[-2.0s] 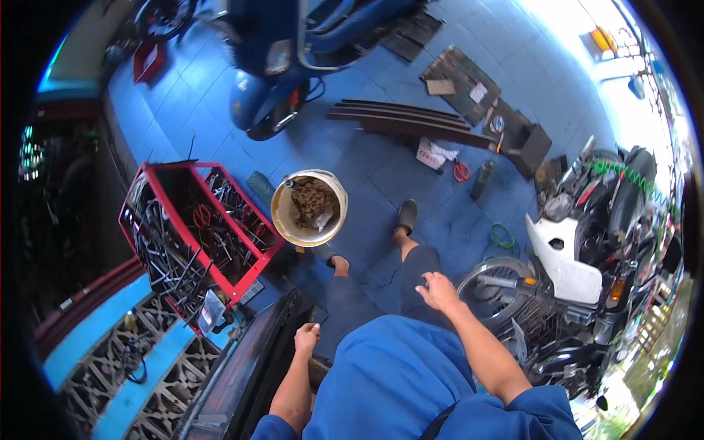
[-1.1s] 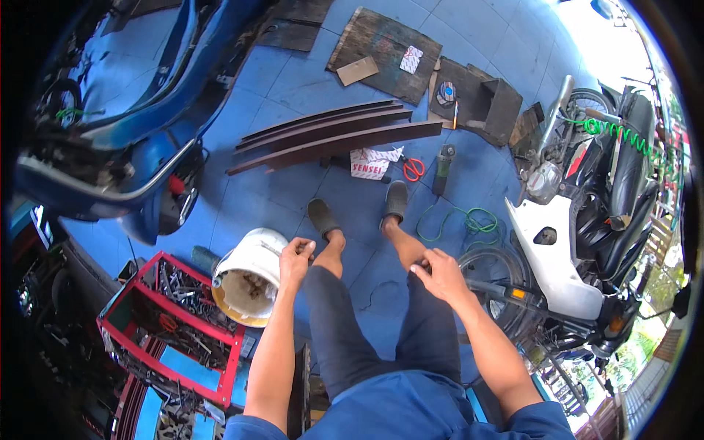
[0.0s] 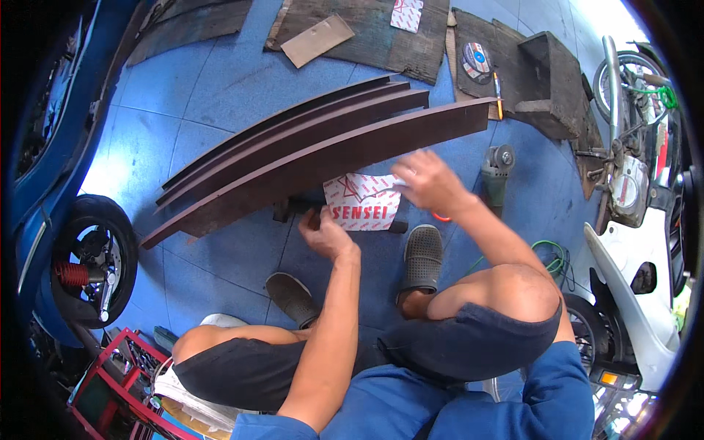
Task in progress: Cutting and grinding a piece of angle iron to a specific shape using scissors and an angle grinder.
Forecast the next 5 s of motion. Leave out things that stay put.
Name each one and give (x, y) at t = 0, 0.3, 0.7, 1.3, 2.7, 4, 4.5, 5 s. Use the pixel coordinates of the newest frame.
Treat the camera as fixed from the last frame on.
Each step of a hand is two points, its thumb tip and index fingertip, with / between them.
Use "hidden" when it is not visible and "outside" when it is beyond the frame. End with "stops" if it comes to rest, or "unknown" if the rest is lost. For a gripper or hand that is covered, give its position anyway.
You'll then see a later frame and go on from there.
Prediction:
long rusty angle iron: (313, 165) (313, 165) (313, 165) (313, 165) (284, 179) (322, 168) (328, 152) (308, 145)
cardboard piece with large SENSEI logo: (361, 206) (364, 203) (368, 213) (373, 214) (362, 262) stops
curved cardboard template: (377, 184) (392, 185) (414, 188) (408, 198) (449, 118) (412, 120) (417, 109) (455, 123)
left hand: (323, 206)/(312, 208) (341, 208)/(314, 220) (349, 215)/(342, 216) (350, 218)/(341, 216) (299, 162)/(307, 168) (276, 173)/(291, 158) (302, 160)/(294, 155) (299, 145)/(266, 173)
right hand: (400, 186)/(393, 165) (397, 192)/(387, 174) (425, 208)/(428, 189) (414, 226)/(419, 206) (466, 138)/(467, 113) (442, 117)/(435, 113) (432, 120)/(435, 115) (458, 142)/(461, 114)

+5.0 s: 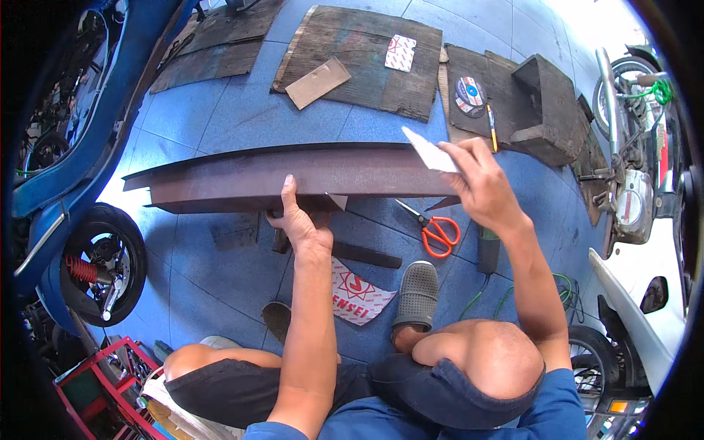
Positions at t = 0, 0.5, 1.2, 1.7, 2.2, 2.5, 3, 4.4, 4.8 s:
long rusty angle iron: (303, 178) (303, 176) (303, 179) (313, 179) (313, 184) (310, 186) (302, 183) (286, 210) (301, 181)
curved cardboard template: (430, 152) (385, 185) (386, 182) (435, 181) (440, 178) (418, 191) (421, 188) (421, 125) (421, 125)
rectangular printed cardboard with brown back: (318, 84) (318, 84) (318, 84) (318, 84) (318, 84) (318, 84) (318, 84) (324, 88) (382, 142)
left hand: (296, 179)/(271, 205) (296, 179)/(272, 204) (294, 179)/(273, 203) (290, 181)/(282, 190) (273, 185)/(278, 190) (281, 184)/(270, 193) (283, 185)/(267, 198) (291, 208)/(278, 214) (288, 178)/(270, 210)
right hand: (442, 173)/(444, 145) (408, 204)/(407, 176) (423, 202)/(426, 175) (466, 204)/(469, 176) (477, 201)/(479, 172) (454, 208)/(454, 179) (457, 207)/(457, 178) (344, 79)/(351, 69) (445, 150)/(440, 137)

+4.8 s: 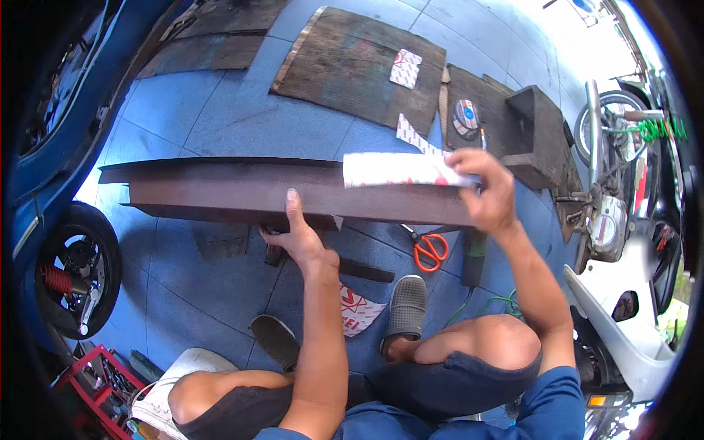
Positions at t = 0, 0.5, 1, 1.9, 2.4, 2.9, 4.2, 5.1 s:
long rusty angle iron: (299, 192) (313, 194) (317, 193) (312, 193) (316, 192) (314, 190) (310, 182) (312, 183)
rectangular printed cardboard with brown back: (405, 169) (429, 217) (436, 203) (433, 203) (433, 203) (435, 199) (434, 189) (437, 192)
left hand: (297, 193)/(266, 222) (285, 194)/(265, 206) (283, 190)/(270, 198) (290, 190)/(260, 210) (285, 192)/(270, 200) (292, 186)/(260, 211) (292, 173)/(258, 217) (292, 174)/(261, 212)
right hand: (457, 181)/(457, 169) (465, 239)/(468, 211) (452, 231)/(464, 201) (456, 234)/(469, 201) (460, 231)/(466, 212) (462, 227)/(468, 208) (465, 214)/(471, 199) (467, 215)/(474, 202)

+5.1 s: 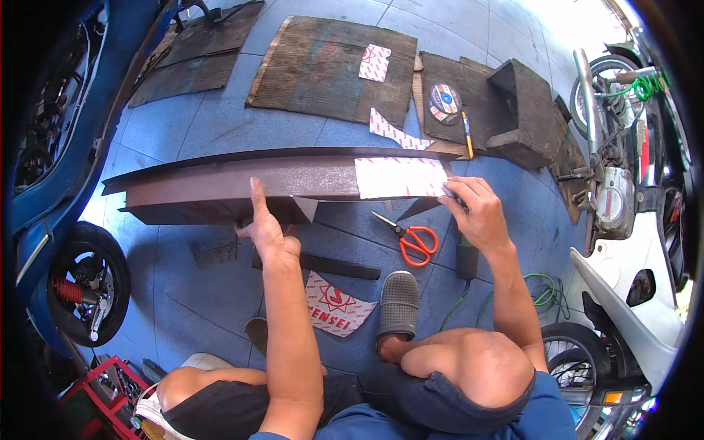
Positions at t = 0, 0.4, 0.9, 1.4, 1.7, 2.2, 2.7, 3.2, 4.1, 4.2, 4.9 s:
rectangular printed cardboard with brown back: (401, 178) (402, 180) (417, 168) (413, 181) (403, 189) (403, 191) (402, 190) (402, 185) (403, 175) (407, 172) (404, 170)
left hand: (257, 179)/(243, 219) (255, 180)/(243, 218) (257, 171)/(243, 213) (254, 182)/(245, 210) (248, 195)/(247, 204) (244, 197)/(248, 203) (248, 196)/(247, 204) (250, 193)/(245, 207) (373, 164)/(364, 133) (384, 179)/(387, 146) (378, 194)/(404, 176)
right hand: (443, 201)/(449, 185) (442, 203)/(449, 189) (460, 188)/(463, 178) (449, 205)/(462, 187) (440, 213)/(453, 201) (437, 215)/(452, 200) (436, 215)/(447, 198) (437, 208)/(446, 193) (438, 196)/(446, 183) stops

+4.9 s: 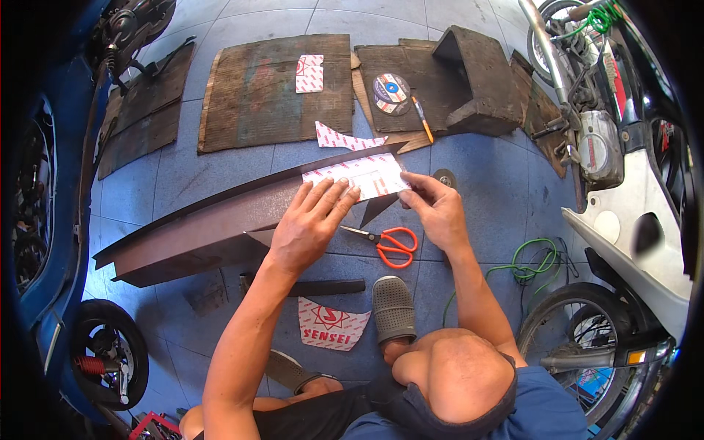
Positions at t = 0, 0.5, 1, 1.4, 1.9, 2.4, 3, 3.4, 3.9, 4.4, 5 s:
orange-handled scissors: (385, 242) (385, 242) (385, 242) (385, 242) (385, 242) (385, 242) (402, 251) (410, 261) (414, 245) (386, 220) (460, 205)
left hand: (334, 213)/(355, 189) (291, 212)/(278, 158) (314, 226)/(290, 164) (348, 216)/(356, 189) (342, 214)/(354, 187) (340, 217)/(353, 189) (345, 208)/(353, 184) (346, 206)/(354, 185) (342, 203)/(353, 180) (342, 205)/(352, 183) (352, 210)/(352, 187)
right hand: (399, 194)/(402, 177) (402, 190)/(403, 177) (405, 188)/(405, 174) (402, 192)/(403, 178) (400, 195)/(408, 180) (391, 231)/(399, 218) (405, 260)/(414, 238) (414, 252)/(406, 242) (420, 253)/(411, 231) (409, 219)/(394, 207) (449, 211)/(442, 200)

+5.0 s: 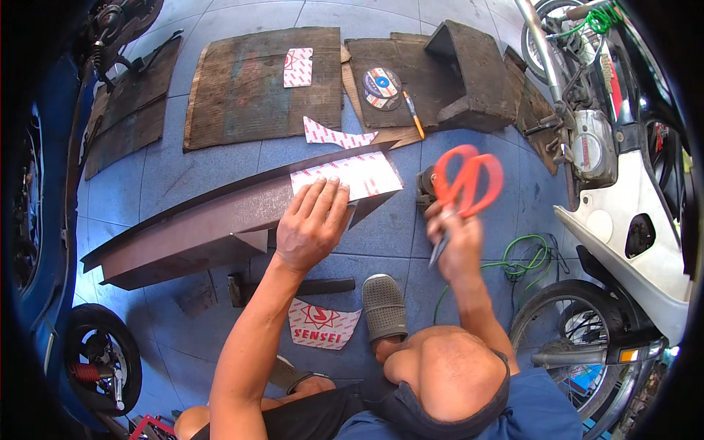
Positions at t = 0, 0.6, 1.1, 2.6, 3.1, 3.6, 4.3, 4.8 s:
rectangular printed cardboard with brown back: (345, 179) (349, 177) (350, 178) (350, 177) (348, 180) (349, 183) (310, 181) (313, 185)
orange-handled scissors: (456, 203) (427, 114) (416, 106) (421, 105) (406, 104) (439, 141) (303, 131) (297, 117)
right hand: (445, 209)/(438, 198) (395, 131)/(401, 132) (388, 131)/(393, 131) (395, 129)/(401, 127) (384, 130)/(390, 131) (411, 167)/(417, 164) (296, 165)/(311, 157) (291, 150)/(311, 155)

